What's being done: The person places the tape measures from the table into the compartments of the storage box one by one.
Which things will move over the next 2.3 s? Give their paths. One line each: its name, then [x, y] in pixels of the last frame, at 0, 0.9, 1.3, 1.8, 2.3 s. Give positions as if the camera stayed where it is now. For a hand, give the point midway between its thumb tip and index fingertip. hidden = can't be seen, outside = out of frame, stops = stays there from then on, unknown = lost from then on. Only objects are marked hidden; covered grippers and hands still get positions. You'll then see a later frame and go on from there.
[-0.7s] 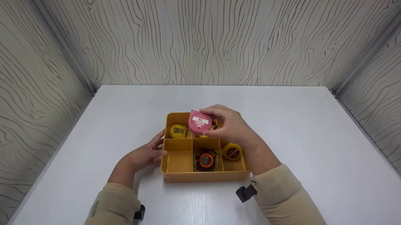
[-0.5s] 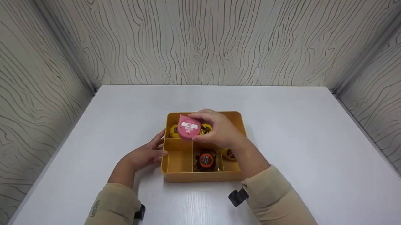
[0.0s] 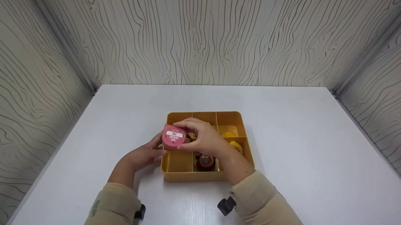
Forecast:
pink tape measure: [174, 136] [178, 150] [179, 154] [183, 166] [183, 166]
right hand: [180, 142] [184, 154] stops

